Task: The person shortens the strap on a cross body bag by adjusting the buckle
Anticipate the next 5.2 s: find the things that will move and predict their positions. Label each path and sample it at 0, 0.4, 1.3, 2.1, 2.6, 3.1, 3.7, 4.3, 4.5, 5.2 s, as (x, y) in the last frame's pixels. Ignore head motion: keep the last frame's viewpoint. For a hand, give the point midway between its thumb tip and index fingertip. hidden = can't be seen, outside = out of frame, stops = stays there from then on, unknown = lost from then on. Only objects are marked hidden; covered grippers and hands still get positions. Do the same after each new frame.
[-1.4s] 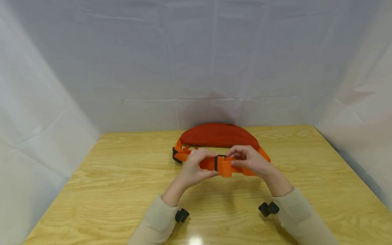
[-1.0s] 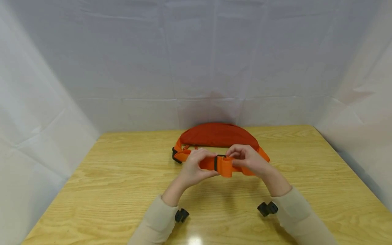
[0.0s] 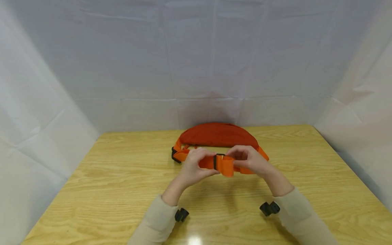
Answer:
left hand: (212, 163) (213, 164) (212, 164) (212, 163) (211, 162) (212, 163) (208, 160) (206, 163) (205, 161) (196, 158)

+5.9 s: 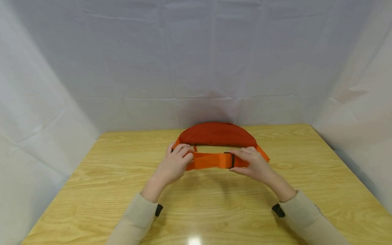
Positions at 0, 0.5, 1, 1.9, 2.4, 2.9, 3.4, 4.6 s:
left hand: (188, 160) (180, 161) (168, 161) (165, 162) (180, 163) (206, 160) (212, 162) (213, 160)

